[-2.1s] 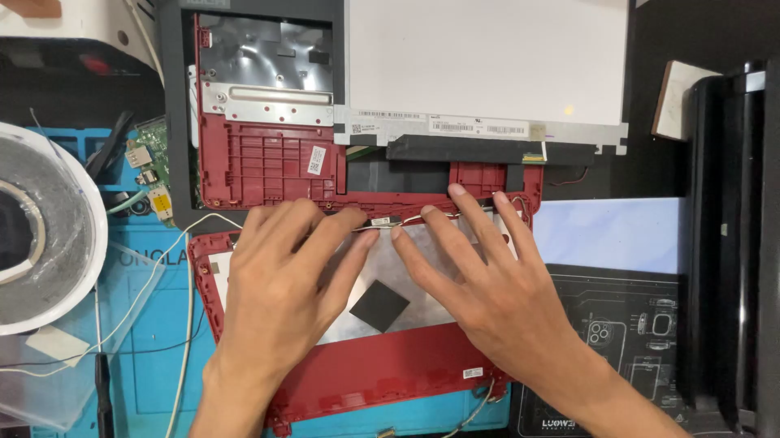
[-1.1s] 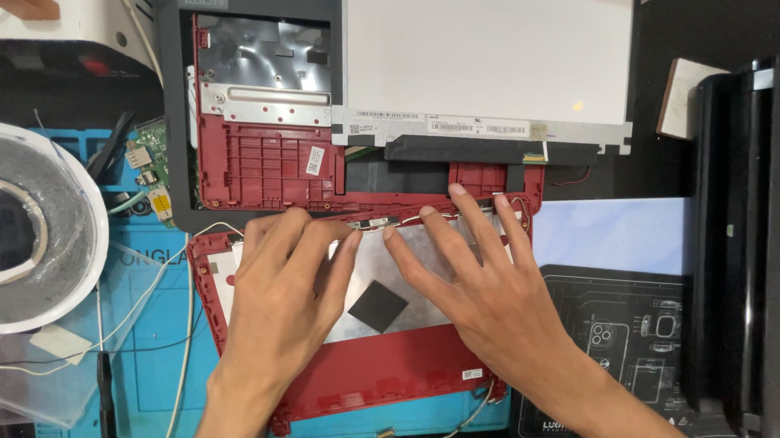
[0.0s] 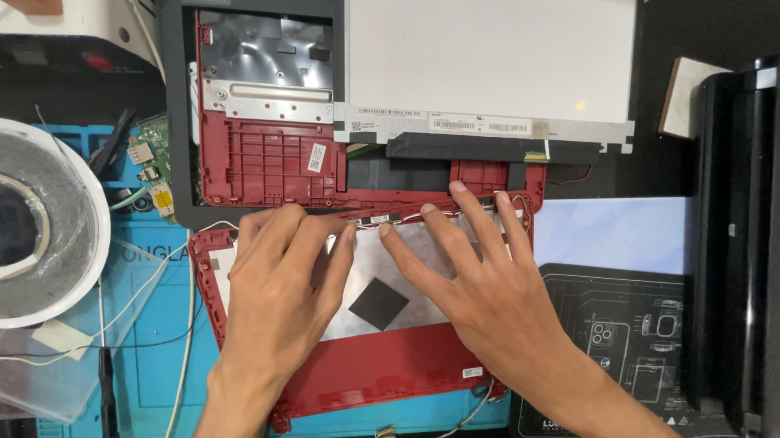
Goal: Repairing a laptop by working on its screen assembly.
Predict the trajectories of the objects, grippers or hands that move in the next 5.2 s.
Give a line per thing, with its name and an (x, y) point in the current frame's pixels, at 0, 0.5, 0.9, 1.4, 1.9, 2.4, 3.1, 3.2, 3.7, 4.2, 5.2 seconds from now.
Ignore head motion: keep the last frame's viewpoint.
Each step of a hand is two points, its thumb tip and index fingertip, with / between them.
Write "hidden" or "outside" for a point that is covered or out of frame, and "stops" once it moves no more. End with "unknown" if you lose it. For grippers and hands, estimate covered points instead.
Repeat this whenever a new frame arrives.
thin white and black antenna wires: (222, 223) (222, 225) (221, 223) (221, 229) (221, 225) (222, 222) (219, 231) (219, 231) (209, 230) (206, 231) (199, 256)
left hand: (352, 233)/(340, 233) (361, 230)/(348, 227) (356, 234)/(345, 230) (356, 240)/(343, 238) (358, 230)/(343, 225) (358, 230)/(344, 231) (357, 235)/(334, 256) (361, 233)/(336, 256) (334, 240)/(316, 246) (335, 238)/(321, 246) (336, 247)/(320, 253)
right hand: (441, 274)/(388, 230) (447, 277)/(383, 229) (451, 277)/(382, 230) (450, 278)/(380, 229) (445, 278)/(377, 225) (446, 275)/(380, 224) (458, 278)/(381, 226) (458, 276)/(381, 227) (450, 283)/(390, 234) (457, 282)/(409, 235) (399, 317)/(368, 265)

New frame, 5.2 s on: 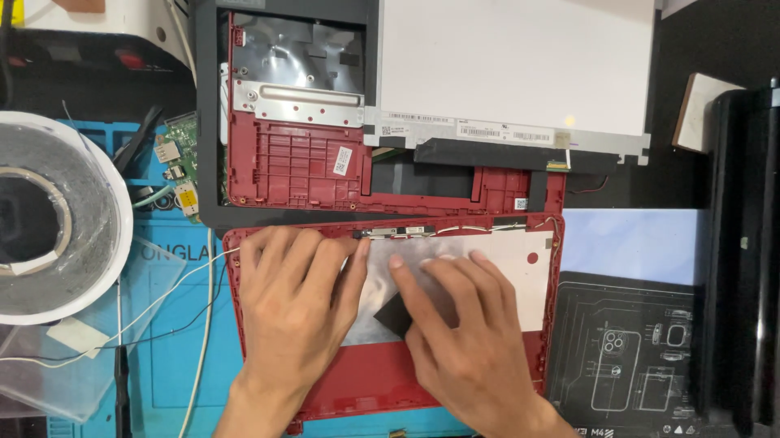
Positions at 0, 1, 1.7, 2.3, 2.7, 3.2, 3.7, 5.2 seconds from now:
thin white and black antenna wires: (232, 251) (226, 265) (223, 292) (210, 291) (213, 279) (204, 267) (194, 272) (174, 299)
left hand: (365, 247)/(350, 252) (348, 250)/(334, 251) (336, 283)/(343, 242) (325, 287)/(331, 247) (322, 271)/(325, 242) (315, 258)/(321, 225) (305, 265)/(318, 226) (290, 260)/(284, 244)
right hand: (421, 319)/(395, 266) (403, 306)/(373, 243) (411, 304)/(370, 244) (419, 297)/(358, 252) (421, 297)/(357, 248) (408, 294)/(356, 248) (413, 297)/(355, 248) (416, 303)/(351, 251)

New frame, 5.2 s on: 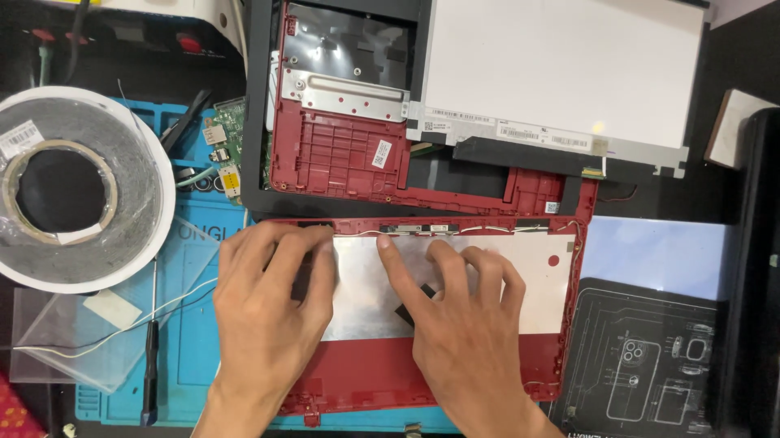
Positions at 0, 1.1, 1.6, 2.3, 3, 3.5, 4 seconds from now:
thin white and black antenna wires: (217, 280) (213, 285) (217, 300) (204, 314) (201, 318) (202, 319) (197, 312)
left hand: (326, 250)/(323, 234) (342, 261)/(333, 241) (327, 272)/(337, 235) (336, 247)/(317, 254) (323, 247)/(316, 244) (325, 246)/(315, 247) (319, 238)/(309, 235)
right hand: (444, 300)/(385, 245) (407, 307)/(374, 235) (408, 307)/(374, 236) (411, 298)/(362, 237) (412, 297)/(351, 240) (414, 300)/(348, 233) (418, 308)/(351, 249)

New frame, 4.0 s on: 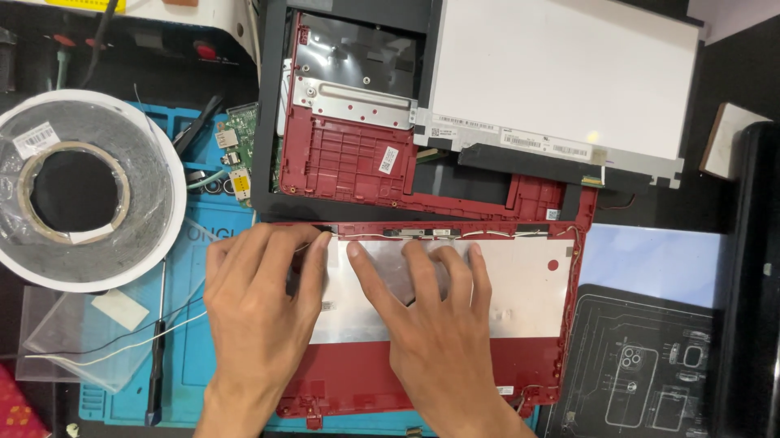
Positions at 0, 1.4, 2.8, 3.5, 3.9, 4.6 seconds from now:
red laptop screen back cover: (419, 316) (412, 308) (409, 307) stops
thin white and black antenna wires: (205, 314) (165, 331) (153, 351) (170, 322) (213, 360) (239, 311)
left hand: (324, 242)/(314, 239) (283, 251)/(274, 239) (274, 272)/(270, 245) (87, 384)/(73, 379) outside (218, 362)/(188, 310)
right hand: (420, 312)/(355, 253) (343, 300)/(322, 241) (341, 307)/(317, 244) (339, 306)/(315, 241) (337, 298)/(313, 236) (339, 299)/(310, 234)

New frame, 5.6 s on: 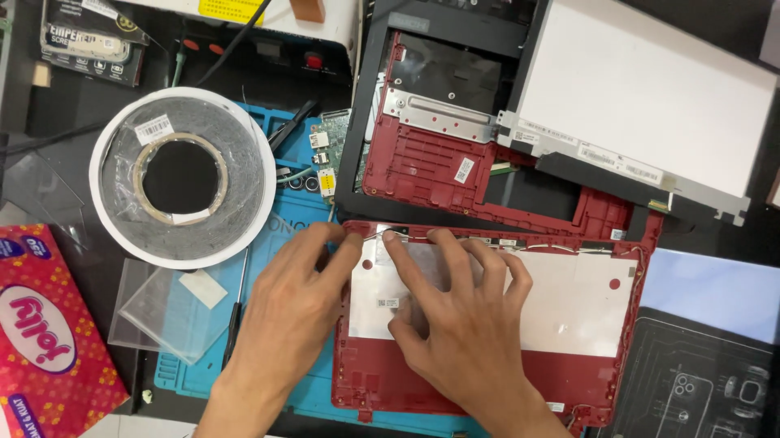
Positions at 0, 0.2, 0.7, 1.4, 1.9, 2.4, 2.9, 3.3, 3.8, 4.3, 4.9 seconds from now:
red laptop screen back cover: (483, 326) (490, 331) (496, 342) (607, 306) (609, 291) (607, 285) (600, 283) (595, 283) stops
thin white and black antenna wires: (344, 249) (355, 248) (359, 248) (431, 171) (460, 176) (461, 183) (445, 189) (446, 189) (430, 198) stops
left hand: (333, 284)/(356, 239) (342, 287)/(363, 236) (342, 267)/(355, 247) (419, 175)/(431, 163) (432, 199)/(471, 162) (434, 223)/(468, 174) (449, 188)/(446, 162) (457, 198)/(448, 184) (458, 182)/(461, 164) (457, 174)/(459, 163) (462, 177)/(463, 165)
right hand: (407, 310)/(391, 242) (414, 305)/(399, 247) (415, 309)/(415, 250) (516, 260)/(517, 182) (526, 233)/(524, 176) (520, 226)/(505, 182) (512, 227)/(491, 185) (508, 227)/(491, 188) (499, 227)/(488, 196) (504, 231)/(471, 191) (517, 233)/(494, 192)

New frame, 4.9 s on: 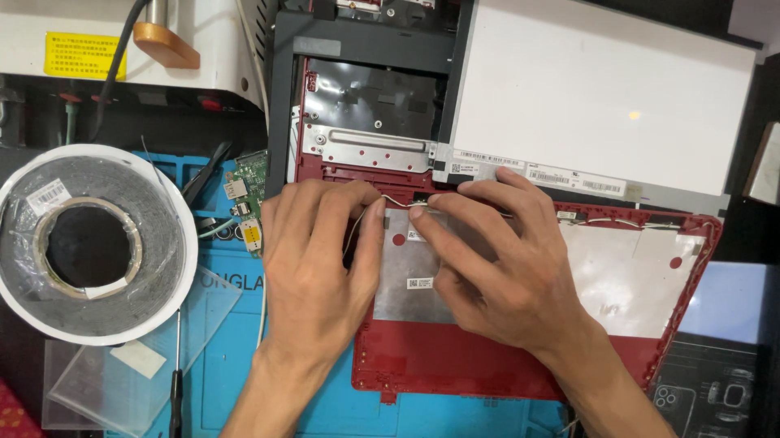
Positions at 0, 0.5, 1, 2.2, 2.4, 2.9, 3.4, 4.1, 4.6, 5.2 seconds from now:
thin white and black antenna wires: (352, 230) (396, 192) (383, 190) (370, 196) (381, 203) (384, 209) (386, 193) (358, 206) (378, 194) (378, 207)
left hand: (380, 207)/(374, 197) (389, 191)/(383, 177) (370, 189)/(366, 181) (342, 214)/(359, 182) (342, 228)/(366, 192) (344, 240)/(361, 208) (351, 207)/(369, 179) (355, 226)/(351, 204) (331, 206)/(359, 174) (342, 226)/(357, 199)
right hand: (451, 255)/(416, 219) (439, 259)/(400, 222) (439, 257)/(392, 218) (438, 259)/(389, 221) (440, 259)/(390, 219) (432, 258)/(398, 220) (438, 257)/(393, 220) (434, 259)/(388, 216) stops

